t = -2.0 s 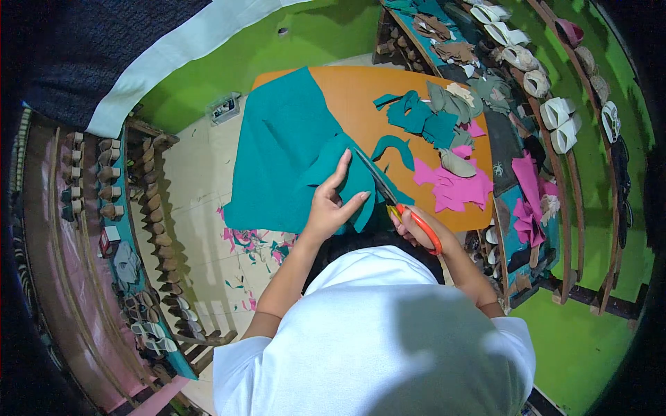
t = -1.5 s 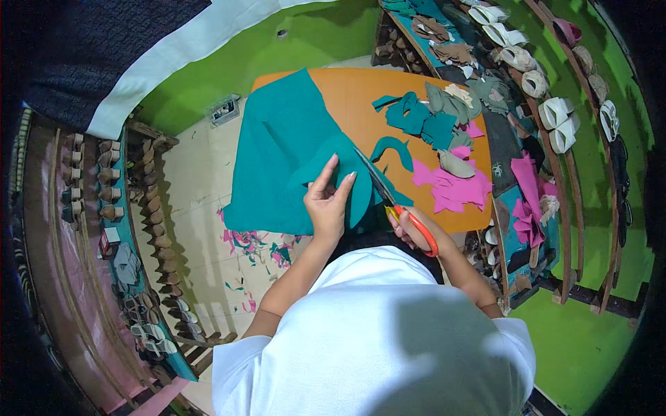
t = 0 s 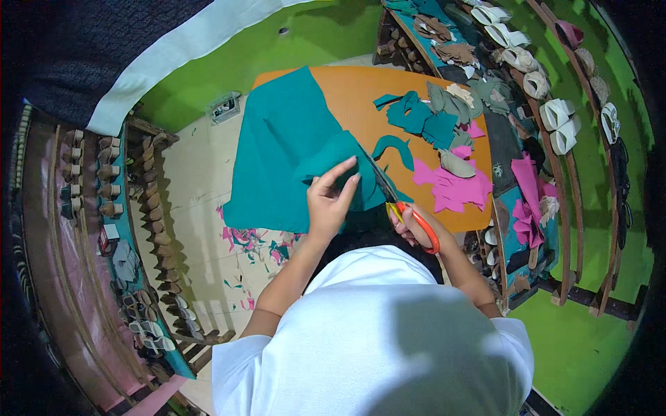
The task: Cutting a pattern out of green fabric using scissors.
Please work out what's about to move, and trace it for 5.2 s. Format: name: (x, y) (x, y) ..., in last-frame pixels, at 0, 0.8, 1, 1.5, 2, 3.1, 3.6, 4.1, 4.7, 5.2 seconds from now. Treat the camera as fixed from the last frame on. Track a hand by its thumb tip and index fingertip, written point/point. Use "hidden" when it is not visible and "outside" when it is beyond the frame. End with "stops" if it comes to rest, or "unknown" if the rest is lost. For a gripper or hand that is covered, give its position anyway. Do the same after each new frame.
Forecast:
curved teal fabric piece: (357, 170) (357, 170) (357, 167) (359, 169) (360, 168) (358, 170) (362, 171) (364, 175) (365, 178) (369, 181)
left hand: (357, 179)/(351, 160) (358, 183)/(354, 158) (356, 183)/(346, 154) (358, 186)/(350, 152) (357, 187)/(349, 154) (352, 184)/(352, 157) (356, 187)/(357, 158) (358, 190)/(361, 162) (357, 192)/(362, 163) (359, 195)/(365, 167)

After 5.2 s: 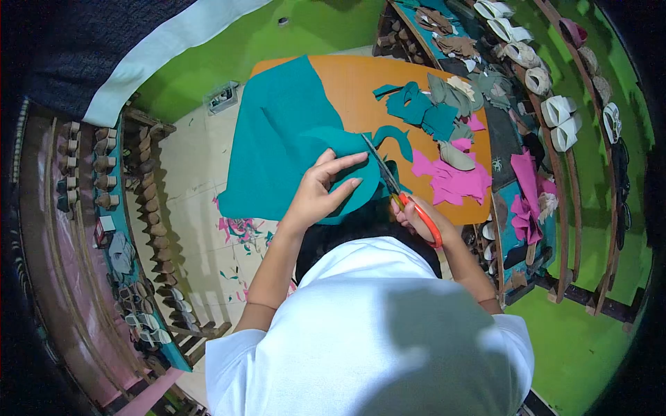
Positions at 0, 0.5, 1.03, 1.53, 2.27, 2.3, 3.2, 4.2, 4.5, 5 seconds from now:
left hand: (357, 184)/(364, 156) (355, 179)/(348, 141) (354, 186)/(351, 146) (354, 188)/(352, 146) (353, 169)/(351, 148) (354, 169)/(353, 149) (355, 170)/(356, 146) (356, 177)/(358, 148) (357, 180)/(360, 149) (357, 182)/(361, 153)

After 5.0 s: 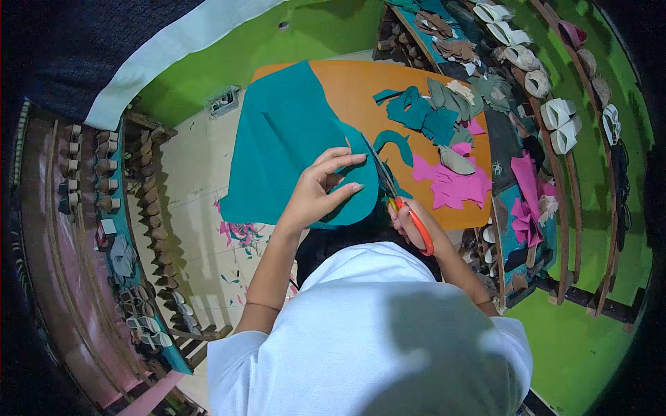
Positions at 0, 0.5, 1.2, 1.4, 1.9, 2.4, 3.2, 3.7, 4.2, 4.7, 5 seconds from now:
orange-handled scissors: (395, 198) (394, 196) (391, 192) (390, 189) (390, 181) (403, 161) (396, 156) (380, 199) (378, 193) (379, 185) (382, 185)
curved teal fabric piece: (366, 179) (367, 180) (367, 185) (365, 185) (365, 194) (364, 212) (361, 185) (333, 139) (333, 128) (341, 134) (343, 136)
left hand: (358, 187)/(362, 159) (358, 190)/(363, 164) (357, 198)/(367, 171) (356, 199)/(366, 171) (356, 204)/(367, 179) (354, 218)/(366, 206) (353, 170)/(350, 156) (334, 137)/(321, 111) (339, 139)/(330, 113) (350, 148)/(338, 117) (353, 152)/(341, 120)
right hand: (400, 205)/(396, 217) (402, 206)/(394, 216) (401, 202)/(389, 215) (400, 196)/(389, 213) (402, 188)/(388, 208) (377, 187)/(388, 182) (366, 170)/(379, 174) (376, 221)/(374, 214) (380, 206)/(369, 208) (386, 197)/(368, 200) (389, 196)/(370, 201)

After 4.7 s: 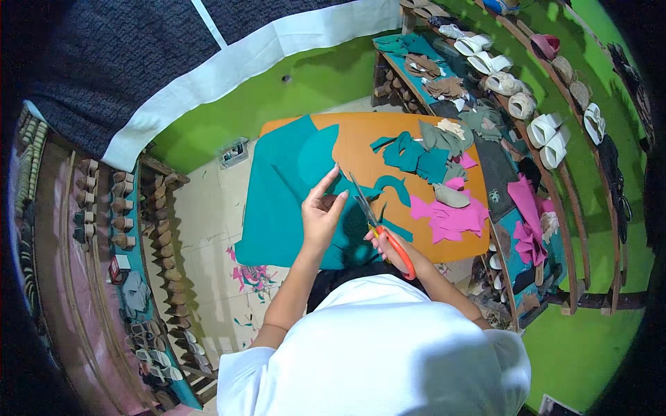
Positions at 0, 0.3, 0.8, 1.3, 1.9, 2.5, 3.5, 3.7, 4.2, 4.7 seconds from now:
curved teal fabric piece: (338, 183) (340, 185) (341, 185) (343, 185) (344, 183) (348, 183) (349, 177) (350, 177) stops
right hand: (381, 235)/(368, 240) (383, 233)/(369, 240) (383, 232)/(369, 240) (378, 238)/(378, 247) (385, 236)/(384, 251) stops

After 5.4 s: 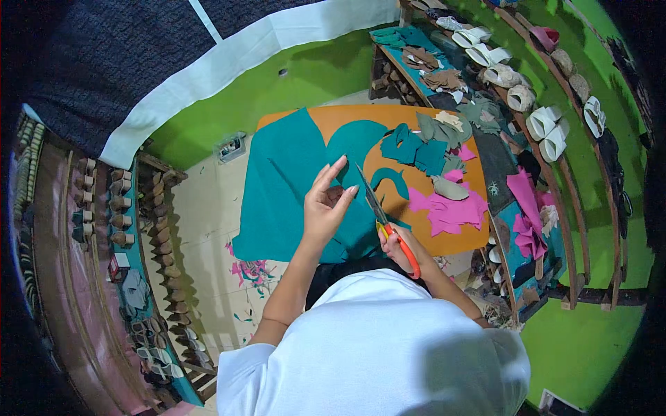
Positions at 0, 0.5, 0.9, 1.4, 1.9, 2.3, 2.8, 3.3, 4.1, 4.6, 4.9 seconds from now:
curved teal fabric piece: (352, 172) (354, 174) (357, 169) (354, 170) (352, 174) (351, 170) (353, 170) (363, 168) (367, 169) stops

